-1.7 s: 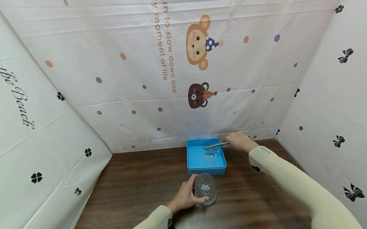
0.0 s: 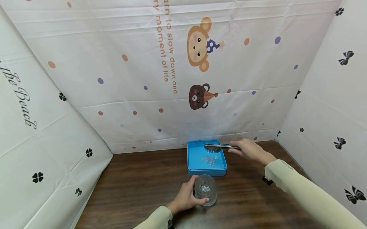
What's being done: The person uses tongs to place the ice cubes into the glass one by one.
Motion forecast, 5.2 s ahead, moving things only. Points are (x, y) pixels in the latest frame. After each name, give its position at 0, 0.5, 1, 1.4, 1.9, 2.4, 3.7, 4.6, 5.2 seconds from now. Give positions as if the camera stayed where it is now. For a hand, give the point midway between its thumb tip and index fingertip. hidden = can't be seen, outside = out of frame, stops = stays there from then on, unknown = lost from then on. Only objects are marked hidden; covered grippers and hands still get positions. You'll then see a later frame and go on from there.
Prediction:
metal tongs: (221, 147) (221, 147) (221, 147) (220, 153) (219, 165) (219, 170) (219, 169) (219, 165) (219, 156)
right hand: (233, 153) (234, 153) (235, 154) (234, 158) (235, 171) (234, 176) (230, 174) (231, 168) (231, 161)

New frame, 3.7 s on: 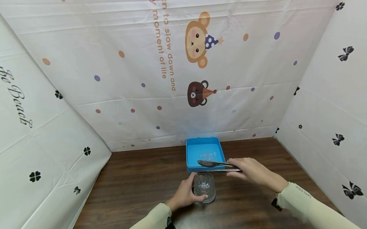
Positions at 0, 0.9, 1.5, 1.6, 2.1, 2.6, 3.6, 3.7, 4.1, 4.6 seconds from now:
metal tongs: (218, 167) (218, 162) (218, 154) (218, 151) (216, 145) (215, 144) (213, 148) stops
right hand: (229, 171) (229, 165) (230, 158) (229, 156) (226, 149) (224, 144) (221, 148) stops

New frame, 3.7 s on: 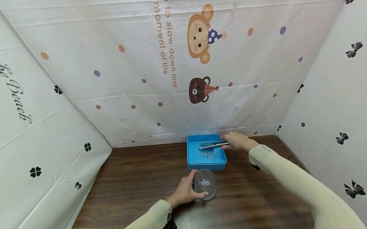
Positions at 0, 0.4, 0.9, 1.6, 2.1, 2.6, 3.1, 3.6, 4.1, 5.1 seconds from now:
right hand: (222, 146) (222, 147) (222, 147) (222, 147) (222, 147) (223, 146) (226, 144) (230, 147) (231, 148) (236, 152)

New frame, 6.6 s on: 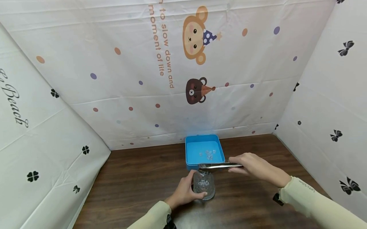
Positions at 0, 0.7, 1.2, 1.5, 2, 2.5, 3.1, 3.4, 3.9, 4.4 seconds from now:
metal tongs: (218, 166) (218, 166) (217, 161) (215, 153) (213, 144) (211, 141) (210, 142) (208, 144) (207, 146) (206, 147)
right hand: (234, 172) (232, 172) (230, 166) (227, 158) (221, 145) (220, 141) (217, 142) (214, 145) (213, 146) (213, 148)

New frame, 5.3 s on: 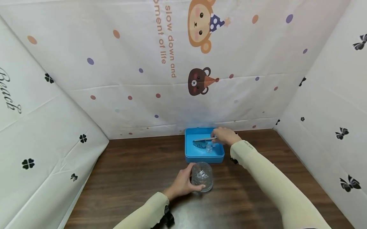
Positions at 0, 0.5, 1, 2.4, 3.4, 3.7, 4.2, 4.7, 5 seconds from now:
metal tongs: (205, 141) (205, 140) (205, 141) (212, 141) (214, 155) (215, 153) (216, 142) (214, 133) (214, 132)
right hand: (213, 141) (214, 141) (214, 142) (222, 144) (225, 159) (225, 157) (226, 145) (224, 136) (223, 132)

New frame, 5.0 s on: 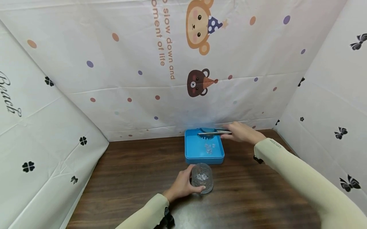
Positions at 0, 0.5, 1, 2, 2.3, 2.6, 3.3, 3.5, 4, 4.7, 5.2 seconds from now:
metal tongs: (214, 132) (214, 130) (213, 133) (211, 137) (211, 138) (211, 138) (212, 132) (213, 132) (214, 135) (213, 148) (214, 160)
clear ice cube: hidden hidden hidden hidden hidden hidden (202, 138) (203, 136) (204, 140) (200, 153) (201, 165)
right hand: (223, 133) (223, 130) (224, 134) (220, 138) (220, 139) (220, 139) (220, 136) (224, 137) (227, 141) (228, 153) (226, 165)

